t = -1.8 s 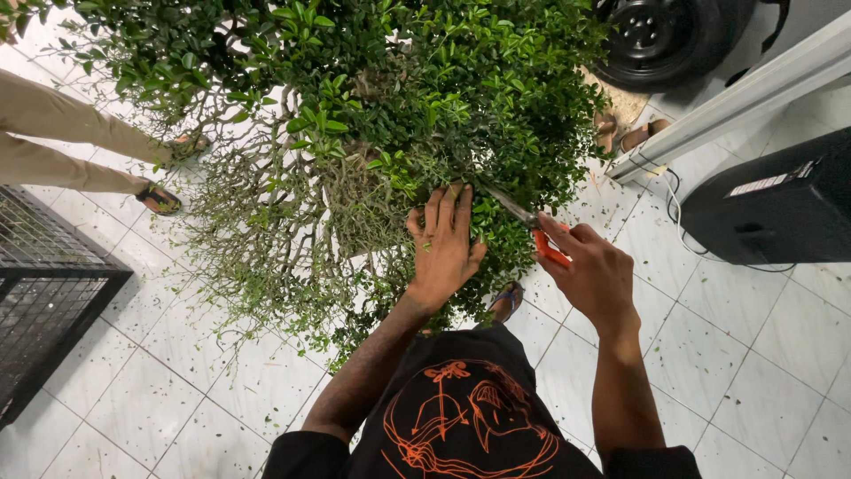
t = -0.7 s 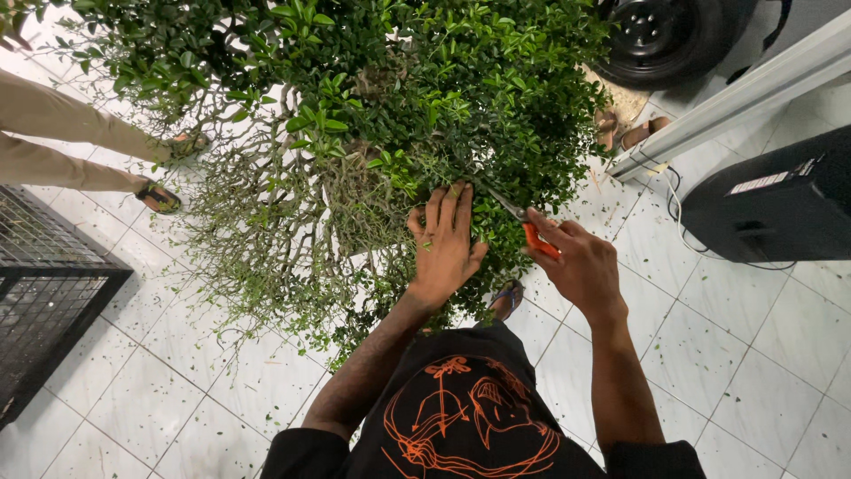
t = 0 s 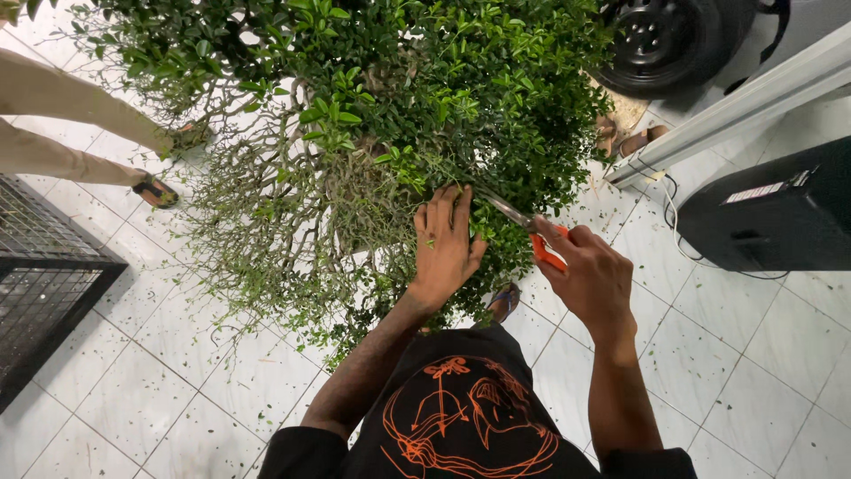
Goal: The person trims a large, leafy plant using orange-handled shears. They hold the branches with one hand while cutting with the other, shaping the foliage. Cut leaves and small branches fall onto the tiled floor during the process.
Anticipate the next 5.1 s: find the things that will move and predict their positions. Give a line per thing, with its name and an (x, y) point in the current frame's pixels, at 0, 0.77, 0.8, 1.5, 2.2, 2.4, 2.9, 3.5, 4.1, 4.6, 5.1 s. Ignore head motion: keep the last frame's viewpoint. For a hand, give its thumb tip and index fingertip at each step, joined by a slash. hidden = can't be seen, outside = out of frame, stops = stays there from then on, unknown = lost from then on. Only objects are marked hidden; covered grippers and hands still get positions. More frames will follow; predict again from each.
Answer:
orange-handled shears: (528, 224) (519, 217) (520, 217) (520, 220) (510, 212) (509, 210) (523, 216) (508, 210) (517, 211) (529, 234) (519, 215)
right hand: (541, 261)/(539, 222) (524, 249)/(526, 209) (524, 249)/(526, 209) (527, 254)/(529, 215) (514, 248)/(517, 204) (517, 246)/(517, 205) (532, 253)/(530, 211) (520, 245)/(514, 204) (522, 244)/(527, 203) (539, 269)/(536, 230) (525, 253)/(526, 208)

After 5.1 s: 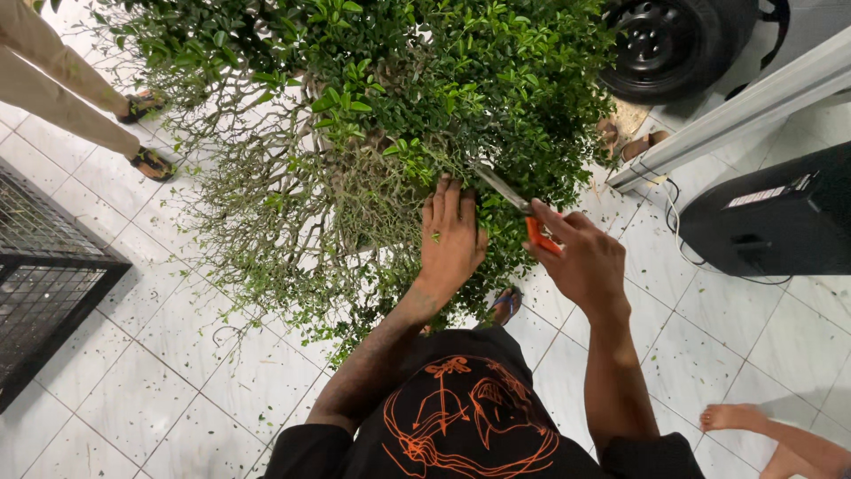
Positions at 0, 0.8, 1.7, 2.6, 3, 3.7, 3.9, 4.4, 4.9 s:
orange-handled shears: (525, 209) (522, 193) (521, 191) (540, 209) (537, 219) (545, 212) (535, 220) (525, 224) (540, 226)
right hand: (532, 246)/(533, 202) (532, 223)/(528, 187) (523, 221)/(522, 183) (552, 247)/(548, 206) (555, 254)/(548, 218) (551, 244)/(556, 208) (547, 255)/(545, 218) (539, 262)/(533, 225) (550, 262)/(548, 226)

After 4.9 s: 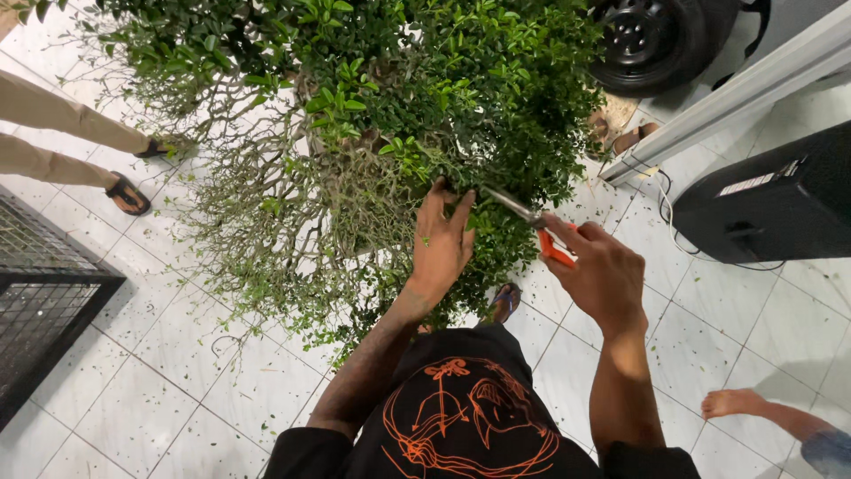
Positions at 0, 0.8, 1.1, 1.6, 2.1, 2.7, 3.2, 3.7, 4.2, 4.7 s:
orange-handled shears: (536, 221) (521, 201) (521, 221) (513, 211) (511, 212) (521, 222) (513, 224) (523, 219) (516, 213) (515, 214)
left hand: (471, 218)/(468, 190) (466, 224)/(471, 201) (467, 222)/(472, 201) (467, 221)/(473, 202) (466, 223)/(474, 201) (467, 223)/(474, 199) (468, 226)/(478, 204) stops
right hand: (548, 257)/(544, 221) (523, 237)/(531, 197) (536, 256)/(533, 218) (529, 242)/(522, 204) (516, 241)/(518, 206) (524, 255)/(529, 217) (519, 253)/(520, 218) (531, 254)/(533, 216) (536, 244)/(525, 207) (528, 247)/(523, 209)

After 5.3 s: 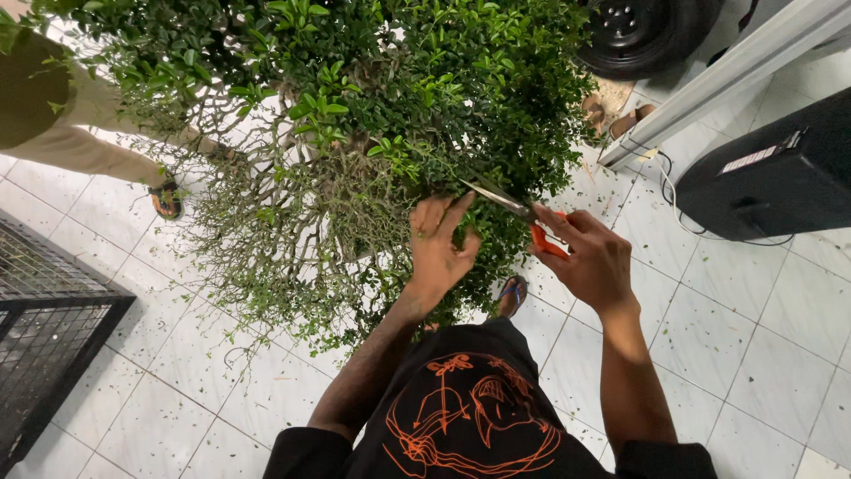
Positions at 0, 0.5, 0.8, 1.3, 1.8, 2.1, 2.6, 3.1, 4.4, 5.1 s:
orange-handled shears: (528, 214) (520, 223) (512, 220) (512, 218) (523, 217) (529, 230) (519, 223) (521, 223) (516, 218) (513, 216)
left hand: (467, 229)/(473, 197) (457, 206)/(440, 197) (458, 209)/(436, 197) (462, 206)/(438, 189) (459, 207)/(444, 191) (458, 206)/(450, 194) (457, 206)/(453, 196) (458, 207)/(454, 195) (459, 208)/(448, 185) (458, 208)/(447, 185)
right hand: (533, 245)/(536, 207) (531, 254)/(530, 218) (526, 248)/(519, 213) (525, 247)/(520, 213) (532, 248)/(532, 214) (550, 262)/(539, 228) (544, 257)/(530, 221) (546, 259)/(532, 221) (533, 251)/(524, 211) (527, 251)/(520, 209)

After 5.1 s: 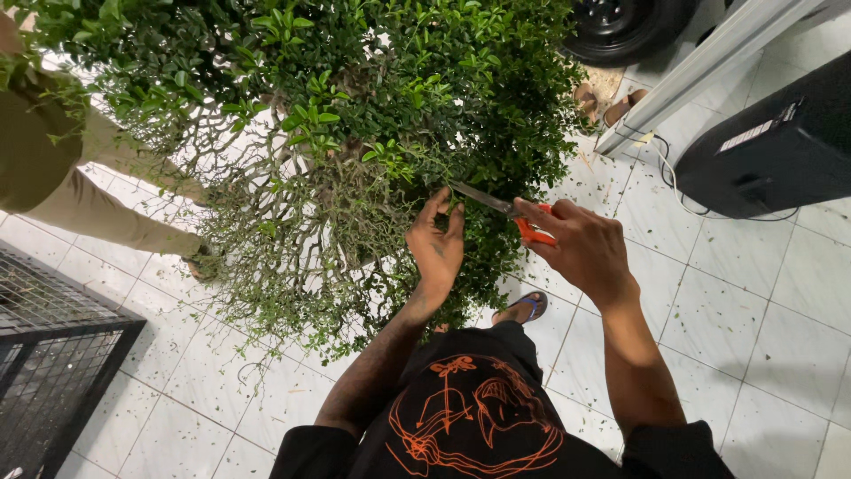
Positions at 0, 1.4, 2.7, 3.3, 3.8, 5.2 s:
left hand: (457, 207)/(445, 185) (456, 207)/(440, 183) (462, 207)/(451, 185) (464, 205)/(459, 192) (460, 202)/(456, 188) (479, 190)/(470, 182)

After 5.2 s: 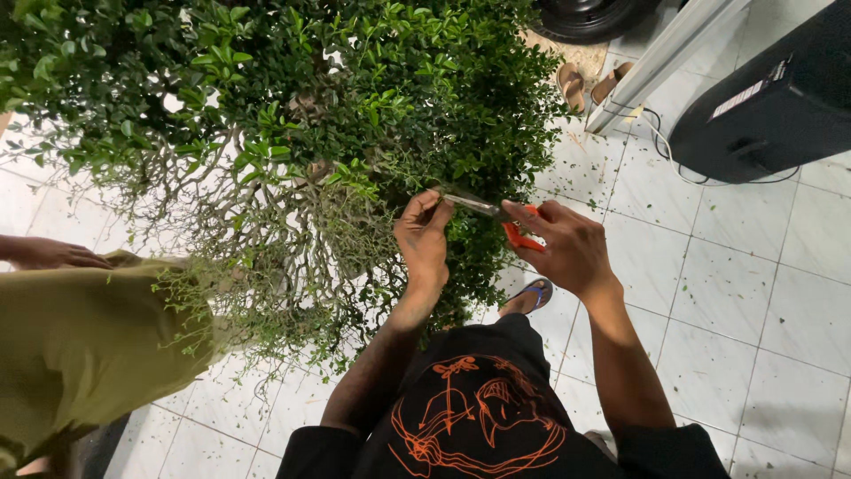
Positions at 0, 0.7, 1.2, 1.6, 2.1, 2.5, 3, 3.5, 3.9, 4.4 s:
orange-handled shears: (500, 213) (494, 207) (507, 221) (507, 227) (490, 213) (487, 211) (527, 214) (519, 215) (518, 208) (521, 224)
right hand: (513, 240)/(508, 208) (504, 235)/(500, 202) (511, 250)/(512, 210) (512, 254)/(513, 218) (492, 238)/(493, 202) (486, 241)/(487, 202) (548, 235)/(535, 211) (543, 232)/(527, 209) (543, 225)/(531, 206) (523, 257)/(530, 217)

